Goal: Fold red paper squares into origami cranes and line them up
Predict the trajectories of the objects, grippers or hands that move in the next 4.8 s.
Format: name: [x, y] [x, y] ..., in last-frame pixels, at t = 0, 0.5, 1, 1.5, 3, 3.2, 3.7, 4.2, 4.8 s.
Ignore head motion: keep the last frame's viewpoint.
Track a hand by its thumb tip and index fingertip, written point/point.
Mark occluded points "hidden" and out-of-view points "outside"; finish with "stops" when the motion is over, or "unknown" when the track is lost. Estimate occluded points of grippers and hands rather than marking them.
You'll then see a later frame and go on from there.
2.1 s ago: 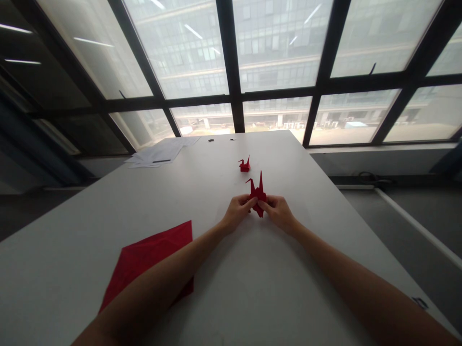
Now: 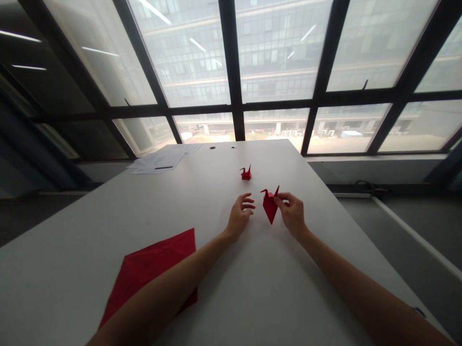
red origami crane: [271, 206] [260, 177] stops
red origami crane: [246, 175] [246, 175] [246, 175] [244, 177] [257, 198] [271, 179] stops
red paper square: [154, 280] [154, 280] [154, 280] [154, 280] [154, 280] [154, 280] [154, 280] [154, 280] [176, 285]
left hand: [250, 212]/[252, 195] [253, 214]/[254, 199] [253, 213]/[256, 202] [252, 212]/[254, 203] [255, 203]/[247, 190] [241, 196]/[240, 190] [241, 197]/[243, 193] [249, 193]/[253, 189] [183, 278]/[187, 250]
right hand: [274, 197]/[273, 195] [262, 167]/[264, 169] [271, 163]/[269, 161] [242, 190]/[242, 189] [262, 190]/[262, 193] [275, 173]/[275, 176] [272, 175]/[273, 177] [289, 182]/[288, 182] [269, 238]/[264, 239]

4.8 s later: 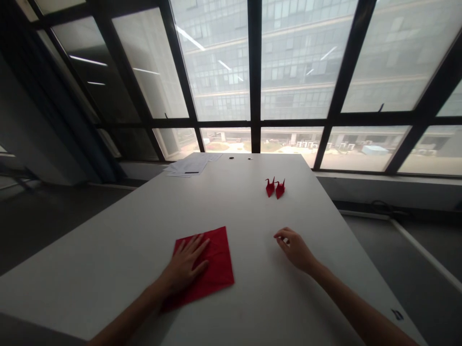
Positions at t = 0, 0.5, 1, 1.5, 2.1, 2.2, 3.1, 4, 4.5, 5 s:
red paper square: [201, 266] [278, 253] [279, 251] [283, 243] [282, 245] [281, 246] [281, 246] [277, 251] stops
left hand: [206, 262]/[210, 241] [278, 256]/[278, 230] [266, 250]/[271, 234] [261, 228]/[262, 223] [280, 256]/[284, 237] [279, 257]/[280, 235] [263, 257]/[262, 232] [252, 259]/[259, 237] [253, 257]/[265, 242] unknown
right hand: [277, 240]/[273, 241] [287, 245]/[281, 231] [291, 248]/[284, 242] [304, 232]/[303, 227] [280, 251]/[279, 234] [281, 252]/[282, 234] [296, 255]/[303, 235] [264, 247]/[272, 230] [262, 245]/[271, 229] [257, 257]/[264, 236]

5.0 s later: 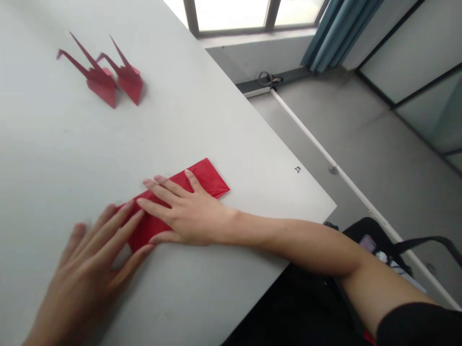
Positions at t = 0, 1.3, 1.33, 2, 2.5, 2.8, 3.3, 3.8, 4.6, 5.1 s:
red paper square: [174, 203] [166, 210] [166, 212] [168, 206] [157, 212] [157, 214] [153, 213] [150, 212] [155, 211] [154, 211]
right hand: [149, 236]/[143, 197] [154, 219]/[144, 184] [156, 220]/[145, 185] [148, 192]/[138, 167] [134, 204]/[111, 177] [130, 221]/[113, 184] [203, 252]/[178, 210] [202, 259]/[182, 211] [133, 212]/[130, 175] [218, 251]/[198, 207]

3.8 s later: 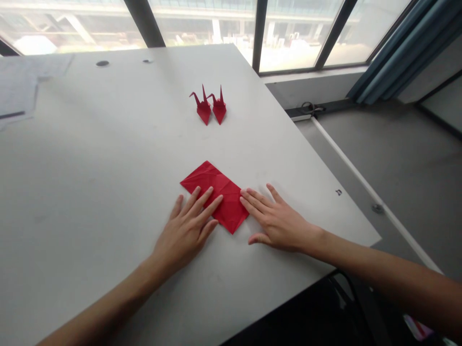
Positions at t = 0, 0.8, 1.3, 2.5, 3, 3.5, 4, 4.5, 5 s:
red paper square: [218, 195] [219, 196] [218, 196] [219, 196] [218, 196] [216, 189] [220, 187] [227, 184] [226, 181]
left hand: [215, 219]/[220, 196] [217, 221]/[222, 198] [218, 219]/[222, 198] [218, 221]/[222, 198] [218, 221]/[222, 198] [215, 218]/[207, 188] [209, 215]/[204, 188] [216, 220]/[219, 197] [214, 218]/[216, 195]
right hand: [247, 242]/[239, 199] [209, 192]/[208, 167] [259, 240]/[250, 200] [217, 191]/[212, 168] [238, 218]/[232, 187] [213, 214]/[212, 184] [218, 191]/[220, 195] [251, 166]/[250, 173] [246, 178]/[238, 163]

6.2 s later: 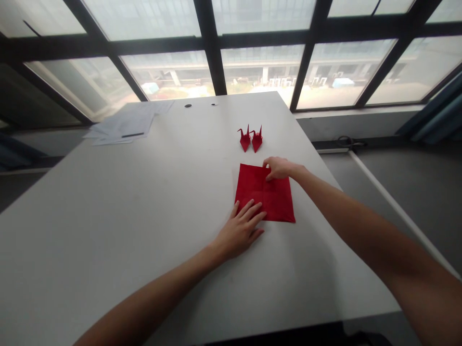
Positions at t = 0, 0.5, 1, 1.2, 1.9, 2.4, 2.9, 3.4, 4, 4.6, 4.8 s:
red paper square: [265, 191] [260, 203] [262, 201] [262, 201] [261, 204] [264, 204] [263, 204] [264, 205] [262, 199] [259, 162] [249, 183]
left hand: [264, 230]/[268, 214] [262, 234]/[273, 225] [269, 207]/[268, 188] [265, 211]/[260, 189] [245, 206]/[238, 188] [277, 214]/[274, 192] [258, 214]/[252, 189] [254, 219]/[254, 200] [251, 207]/[252, 209] [226, 178]/[232, 175] [232, 217]/[240, 216]
right hand: [267, 179]/[264, 170] [264, 199]/[268, 200] [269, 207]/[262, 190] [267, 208]/[264, 190] [275, 207]/[277, 187] [277, 210]/[272, 189] [276, 212]/[273, 190] [276, 218]/[269, 197] [277, 212]/[272, 193] [300, 196]/[300, 171] [302, 199]/[298, 174]

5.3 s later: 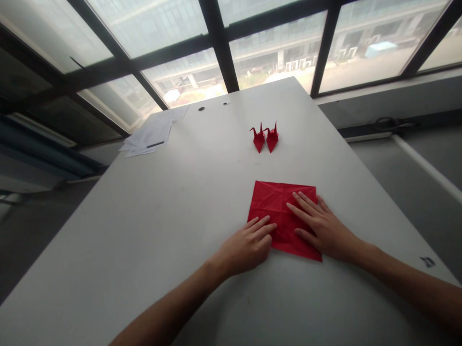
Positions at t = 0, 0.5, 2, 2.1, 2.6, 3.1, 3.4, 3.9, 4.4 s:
left hand: [268, 248]/[270, 246] [273, 222]/[272, 198] [270, 215]/[272, 196] [271, 215]/[272, 197] [269, 212]/[271, 210] [267, 208]/[270, 207] [252, 201]/[260, 195] [268, 220]/[275, 219] [270, 219]/[274, 198]
right hand: [297, 227]/[286, 205] [297, 230]/[287, 206] [300, 220]/[298, 196] [300, 220]/[297, 198] [303, 220]/[294, 205] [306, 209]/[301, 210] [315, 202]/[303, 197] [319, 205]/[305, 202] [304, 215]/[296, 209]

